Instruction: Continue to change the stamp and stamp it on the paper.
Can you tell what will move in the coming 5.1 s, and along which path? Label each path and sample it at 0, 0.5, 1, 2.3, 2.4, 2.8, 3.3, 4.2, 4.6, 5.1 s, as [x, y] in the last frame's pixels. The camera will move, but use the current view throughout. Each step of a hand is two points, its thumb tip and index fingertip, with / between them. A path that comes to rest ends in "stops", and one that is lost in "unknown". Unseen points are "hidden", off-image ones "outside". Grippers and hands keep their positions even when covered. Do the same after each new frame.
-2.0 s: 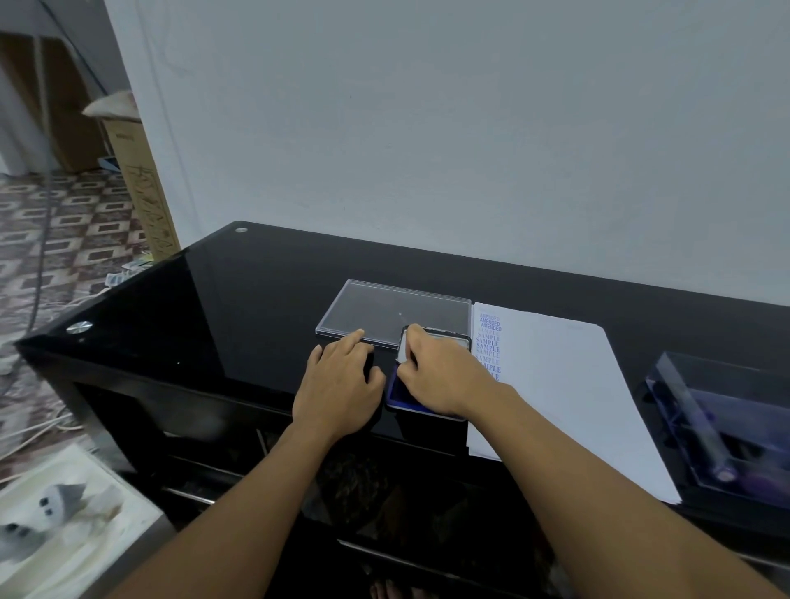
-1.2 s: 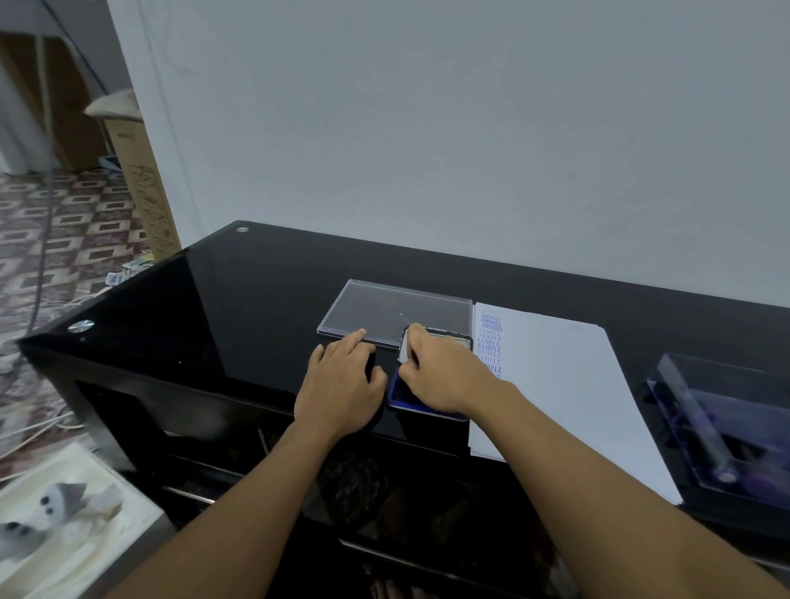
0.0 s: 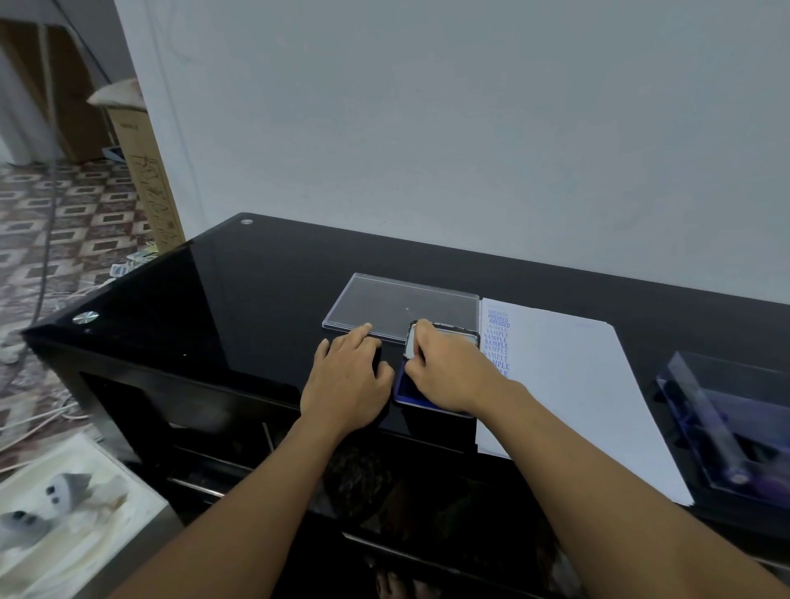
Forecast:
black rubber stamp with blue-topped handle: [420, 354] [420, 356] [423, 359] [436, 348] [444, 351] [504, 339] [511, 363] [501, 378] [501, 375] [502, 369]
left hand: [382, 360]/[379, 343] [382, 361]/[379, 344] [383, 361]/[379, 342] [382, 360]/[380, 343] [381, 356]/[380, 343] [424, 322]/[422, 304] [452, 336]/[451, 320] [468, 348]/[456, 316] stops
right hand: [413, 355]/[422, 354] [415, 357]/[424, 356] [413, 359]/[422, 359] [427, 346]/[432, 353] [445, 339]/[445, 345] [504, 321]/[504, 328] [515, 344]/[523, 352] [495, 360]/[508, 367] stops

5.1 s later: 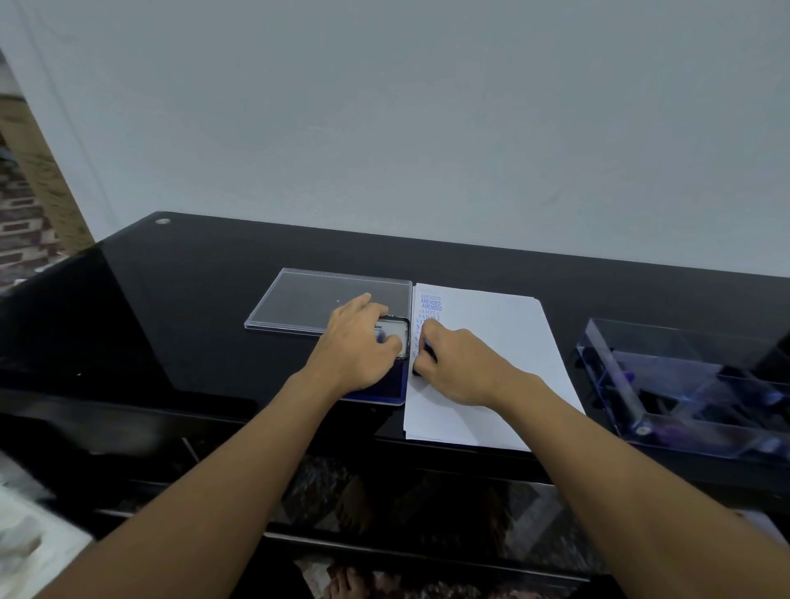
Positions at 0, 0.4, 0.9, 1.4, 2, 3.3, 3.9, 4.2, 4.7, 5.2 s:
black rubber stamp with blue-topped handle: [428, 353] [427, 350] [426, 353] [427, 353] [426, 350] [424, 353] [425, 352] [426, 352] [436, 332] [422, 316]
left hand: [390, 335]/[383, 307] [389, 334]/[383, 306] [391, 327]/[386, 298] [392, 326]/[386, 295] [391, 323]/[386, 293] [392, 323]/[387, 292] [386, 323]/[381, 291] [382, 323]/[377, 292] [363, 312]/[357, 283] [348, 312]/[342, 285]
right hand: [421, 351]/[431, 354] [420, 349]/[431, 351] [419, 354]/[431, 354] [419, 352]/[430, 352] [418, 350]/[428, 351] [419, 354]/[429, 355] [420, 352]/[429, 354] [419, 351]/[429, 354] [439, 317]/[439, 323] [430, 294]/[433, 299]

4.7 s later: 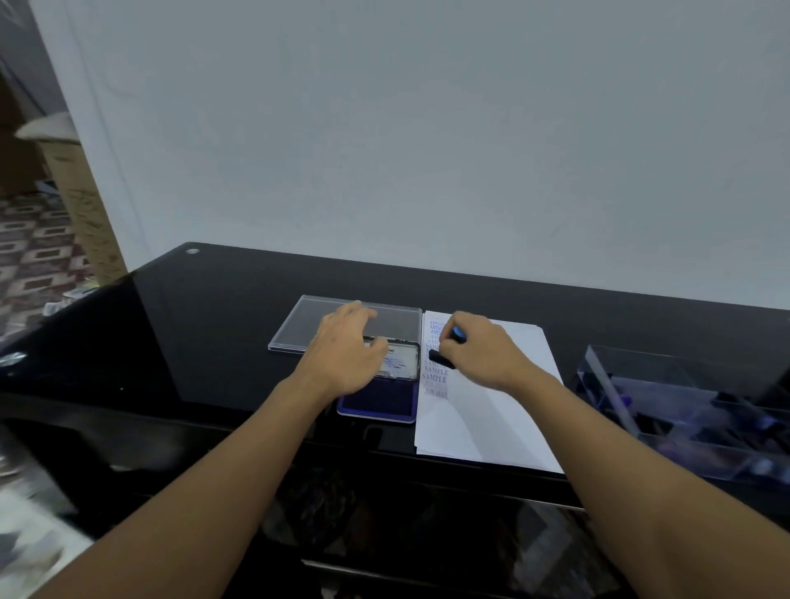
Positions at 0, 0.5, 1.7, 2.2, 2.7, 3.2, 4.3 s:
black rubber stamp with blue-topped handle: [444, 354] [432, 340] hidden hidden hidden hidden hidden
left hand: [378, 335]/[373, 309] [365, 335]/[360, 311] [330, 378]/[325, 358] stops
right hand: [448, 341]/[448, 346] [439, 320]/[442, 325] [363, 371]/[374, 373] [364, 371]/[374, 373] [365, 375]/[376, 376] [364, 371]/[373, 374] [361, 369]/[371, 373]

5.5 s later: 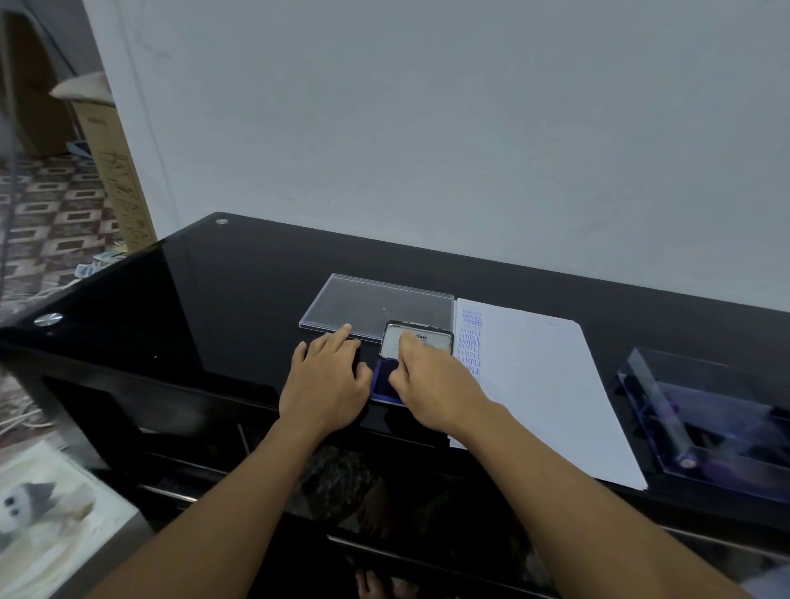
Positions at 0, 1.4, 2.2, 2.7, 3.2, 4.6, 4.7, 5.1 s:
black rubber stamp with blue-topped handle: hidden hidden hidden hidden [436, 353] [475, 382] [473, 382] [465, 387]
left hand: [362, 361]/[357, 341] [361, 361]/[358, 339] [368, 345]/[368, 326] [372, 336]/[372, 318] [391, 329]/[388, 309] [437, 349]/[435, 325] stops
right hand: [399, 364]/[409, 367] [398, 360]/[410, 363] [399, 360]/[410, 363] [398, 359]/[409, 363] [440, 335]/[442, 344] [472, 357]/[486, 370] [469, 357]/[482, 369] [462, 365]/[476, 376]

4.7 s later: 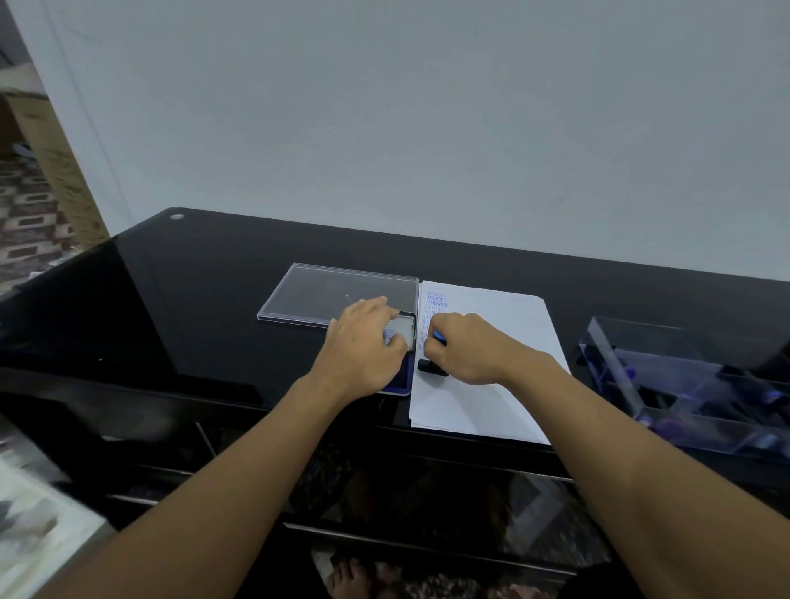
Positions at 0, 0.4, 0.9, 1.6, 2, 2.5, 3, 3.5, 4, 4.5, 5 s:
left hand: [396, 332]/[394, 308] [393, 332]/[391, 311] [396, 336]/[394, 311] [398, 334]/[398, 310] [396, 334]/[396, 311] [397, 334]/[397, 311] [395, 333]/[394, 309] [395, 332]/[395, 309] [396, 332]/[393, 309] [380, 336]/[378, 313] [383, 334]/[383, 309]
right hand: [429, 337]/[441, 348] [422, 346]/[435, 356] stops

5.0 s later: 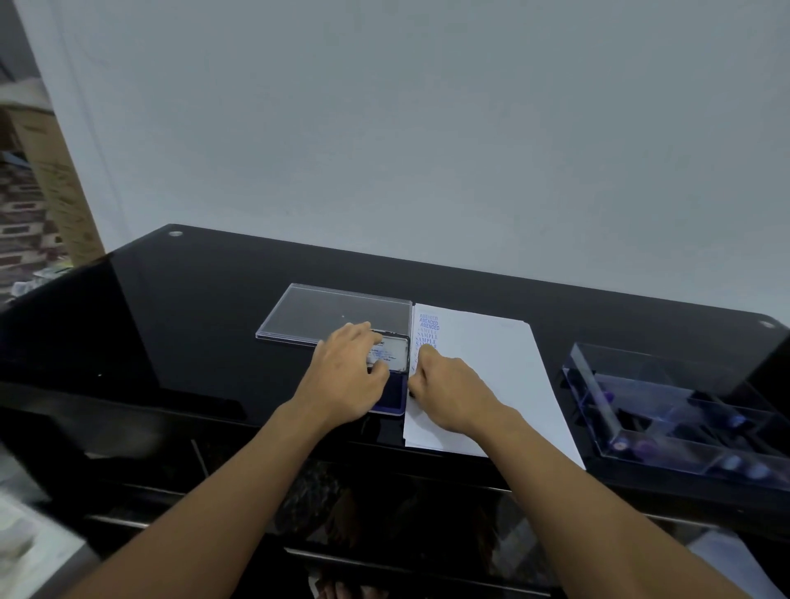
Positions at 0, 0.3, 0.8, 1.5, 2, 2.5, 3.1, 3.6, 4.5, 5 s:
black rubber stamp with blue-topped handle: [418, 378] [439, 361] [446, 339] [375, 368] hidden hidden hidden hidden hidden hidden
left hand: [380, 356]/[379, 331] [371, 348]/[372, 322] [353, 347]/[354, 321] [317, 364]/[317, 347] [312, 372]/[320, 355] stops
right hand: [415, 369]/[426, 375] [443, 341]/[445, 355] [454, 321]/[457, 330] [376, 350]/[384, 356] [369, 367]/[377, 367] stops

